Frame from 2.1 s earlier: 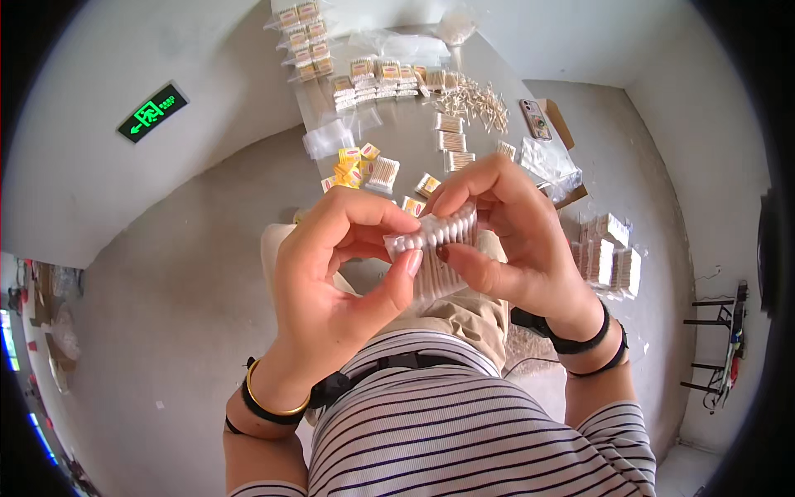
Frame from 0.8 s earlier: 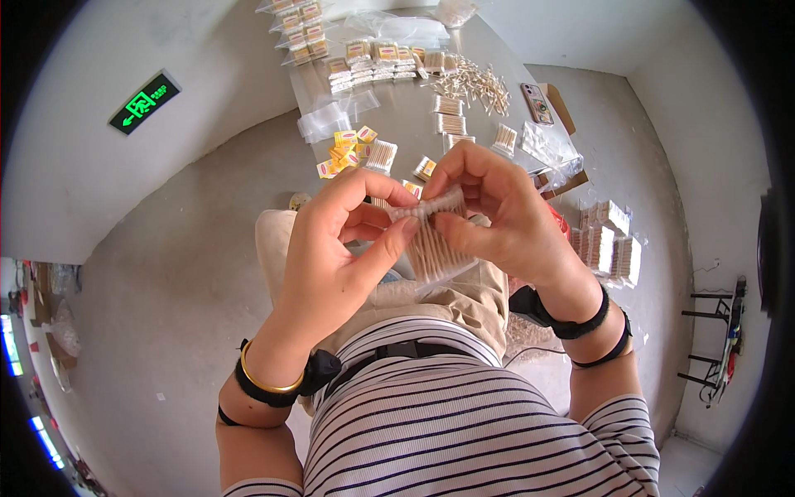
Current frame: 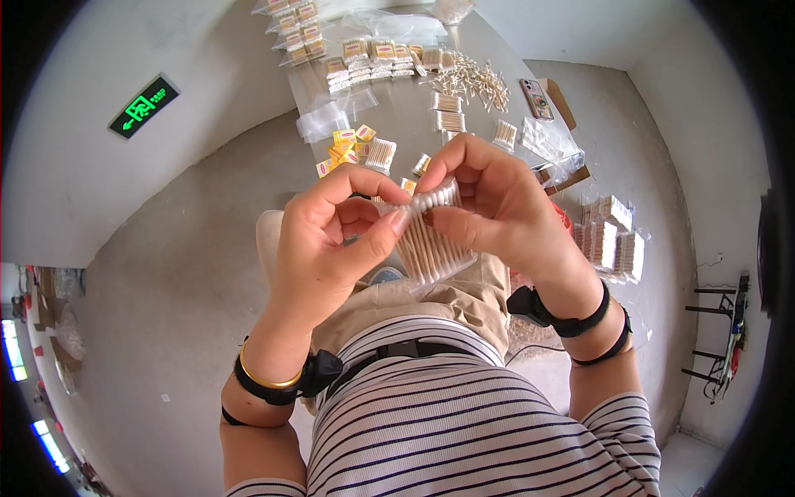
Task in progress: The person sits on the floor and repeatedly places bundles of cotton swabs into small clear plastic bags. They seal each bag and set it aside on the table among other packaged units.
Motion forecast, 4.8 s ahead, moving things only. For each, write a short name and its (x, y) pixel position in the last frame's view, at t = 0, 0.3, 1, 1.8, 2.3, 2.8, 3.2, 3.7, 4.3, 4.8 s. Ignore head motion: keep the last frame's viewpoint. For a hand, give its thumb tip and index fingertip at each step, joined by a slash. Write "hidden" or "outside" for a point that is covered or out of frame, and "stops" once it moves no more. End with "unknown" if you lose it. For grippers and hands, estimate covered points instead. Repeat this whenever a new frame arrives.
clear plastic bag of cotton swabs: (429, 236) (423, 206) (413, 209) (420, 205) (404, 207) (395, 230) (400, 243) (403, 256) (393, 260) (406, 254)
left hand: (402, 223)/(394, 201) (434, 243)/(415, 194) (422, 246)/(412, 212) (398, 200)/(416, 197) (424, 230)/(419, 204) (394, 227)/(405, 183) (410, 244)/(417, 193) (411, 254)/(424, 209) (403, 260)/(420, 206) (399, 253)/(399, 212)
right hand: (433, 222)/(426, 183) (442, 192)/(438, 157) (443, 199)/(441, 170) (435, 194)/(431, 177) (432, 209)/(425, 183) (434, 250)/(428, 231) (430, 271)/(433, 256) (426, 285)/(425, 278) (408, 302)/(410, 280) (422, 290)/(410, 246)

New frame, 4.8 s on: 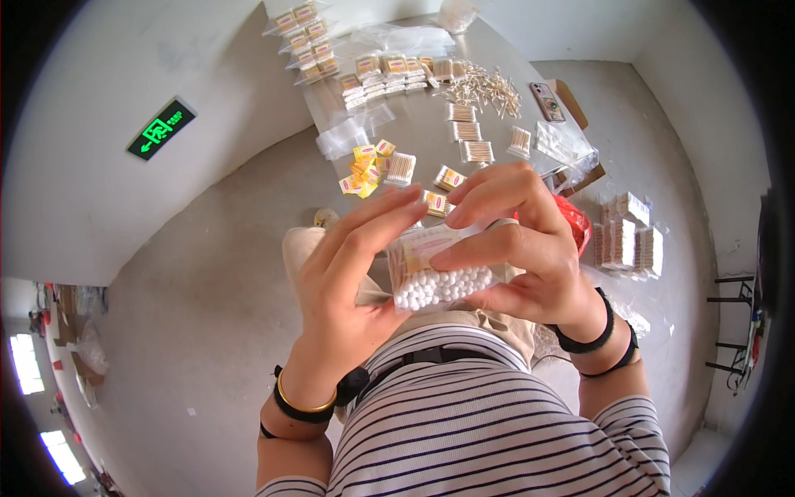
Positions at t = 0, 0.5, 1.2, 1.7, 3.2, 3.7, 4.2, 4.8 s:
clear plastic bag of cotton swabs: (439, 266) (420, 283) (407, 314) (400, 337) (385, 146) (369, 132) (369, 152) (391, 183)
left hand: (431, 266)/(430, 227) (409, 278)/(406, 265) (411, 344)/(386, 328) (417, 345)/(376, 328) (351, 141)/(363, 127) (363, 149)/(352, 133) (384, 180)/(369, 149) (399, 221)/(396, 172)
right hand: (454, 298)/(442, 259) (431, 329)/(424, 266) (444, 347)/(419, 312) (408, 353)/(409, 309) (411, 113)/(415, 141) (415, 115)/(397, 126) (417, 191)/(409, 153) (447, 221)/(434, 179)

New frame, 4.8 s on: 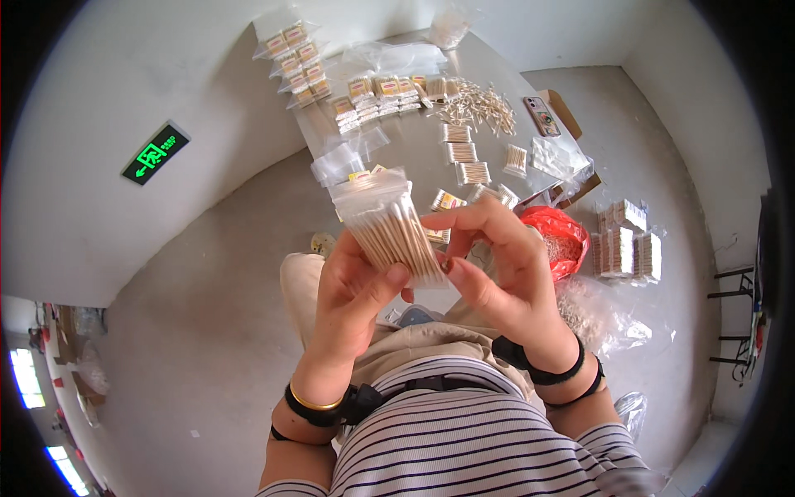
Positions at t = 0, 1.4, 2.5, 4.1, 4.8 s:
clear plastic bag of cotton swabs: (390, 231) (424, 271) (422, 244) (417, 244) (418, 249)
left hand: (399, 271)/(395, 216) (449, 282)/(428, 248) (423, 245)/(427, 210) (436, 258)/(435, 216) (427, 258)/(430, 219)
right hand: (448, 270)/(434, 227) (470, 272)/(471, 247) (461, 255)/(456, 214) (458, 261)/(461, 230) (451, 257)/(450, 228)

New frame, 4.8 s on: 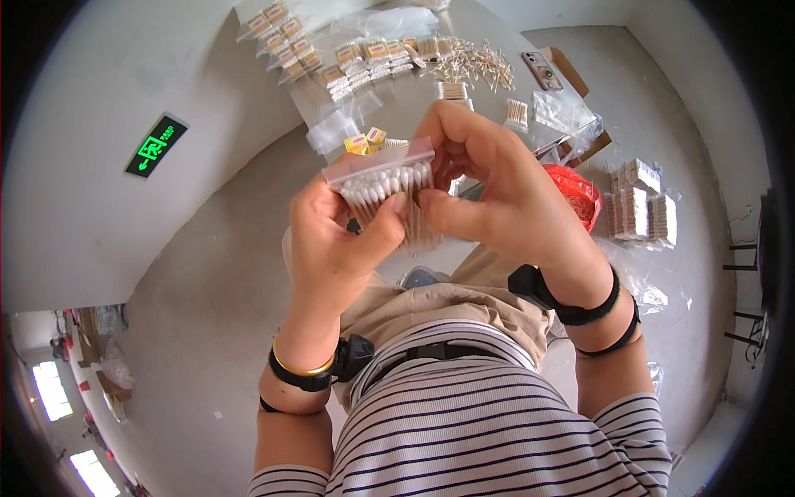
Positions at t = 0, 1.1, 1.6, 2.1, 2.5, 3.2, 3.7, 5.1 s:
clear plastic bag of cotton swabs: (388, 196) (390, 213) (396, 212) (401, 206) (410, 206) (400, 170) (395, 162) (413, 256)
left hand: (399, 205)/(402, 165) (404, 221)/(402, 187) (402, 212)/(396, 182) (406, 194)/(393, 175) (409, 195)/(403, 169) (425, 211)/(380, 154) (373, 189)/(346, 153) (420, 289)/(351, 232)
right hand: (423, 202)/(420, 170) (430, 214)/(426, 183) (433, 207)/(432, 174) (440, 199)/(439, 165) (436, 193)/(440, 161) (436, 154)/(435, 129) (420, 186)/(420, 174) (421, 257)/(393, 218)

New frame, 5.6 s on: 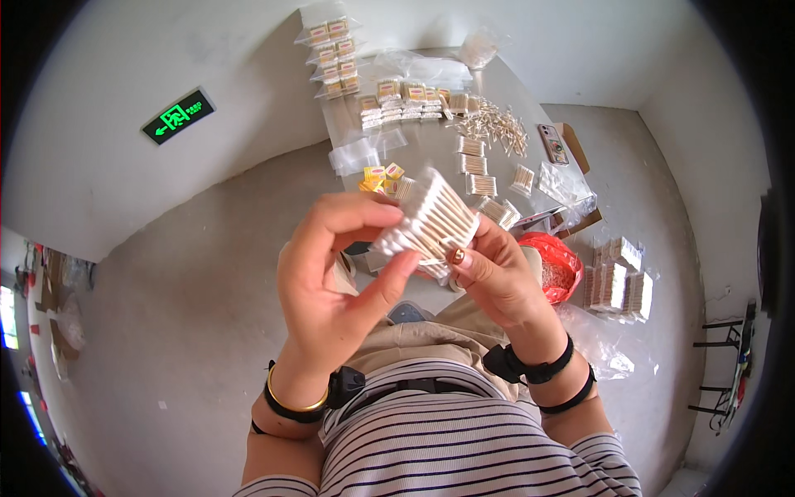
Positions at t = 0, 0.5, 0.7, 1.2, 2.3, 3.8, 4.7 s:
clear plastic bag of cotton swabs: (431, 224) (420, 210) (424, 210) (427, 211) (460, 254) (409, 159) (398, 148)
left hand: (415, 255)/(385, 210) (382, 232)/(357, 199) (377, 232)/(358, 201) (372, 226)/(355, 196) (426, 272)/(410, 230) (400, 153)/(404, 158) (387, 139)/(394, 150)
right hand: (456, 255)/(436, 218) (450, 257)/(438, 200) (459, 254)/(440, 199) (461, 266)/(454, 207) (441, 276)/(451, 236) (432, 139)/(444, 155) (412, 132)/(423, 149)

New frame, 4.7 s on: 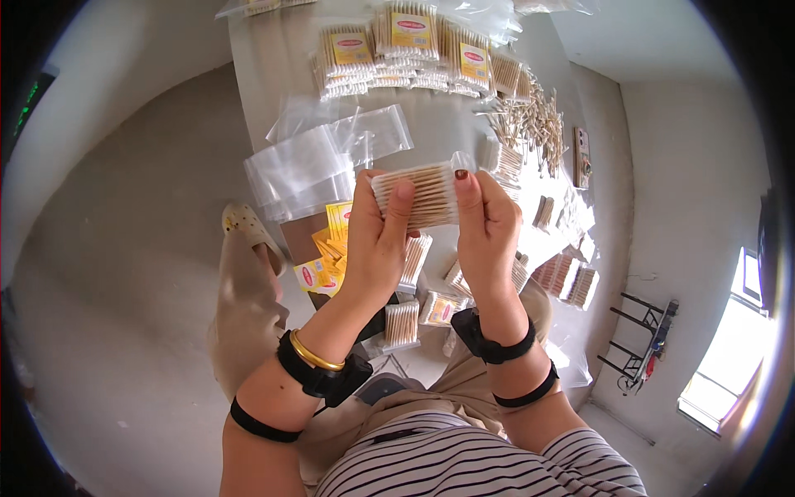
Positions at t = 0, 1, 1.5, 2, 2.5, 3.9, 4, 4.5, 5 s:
clear plastic bag of cotton swabs: (420, 195) (448, 169) (473, 165) (477, 158) (442, 187) (552, 389) (562, 427) outside outside
left hand: (402, 178)/(404, 186) (360, 158)/(366, 155) (368, 163)/(364, 157) (387, 172)/(384, 165) (433, 204)/(423, 182) (523, 422)/(525, 387) (531, 464)/(533, 450) outside outside
right hand: (460, 173)/(468, 209) (462, 156)/(479, 176) (490, 146)/(496, 163) (494, 140)/(499, 161) (481, 211)/(457, 198) (540, 419)/(527, 392) (548, 444)/(540, 420) outside/(589, 477) outside/(593, 489)

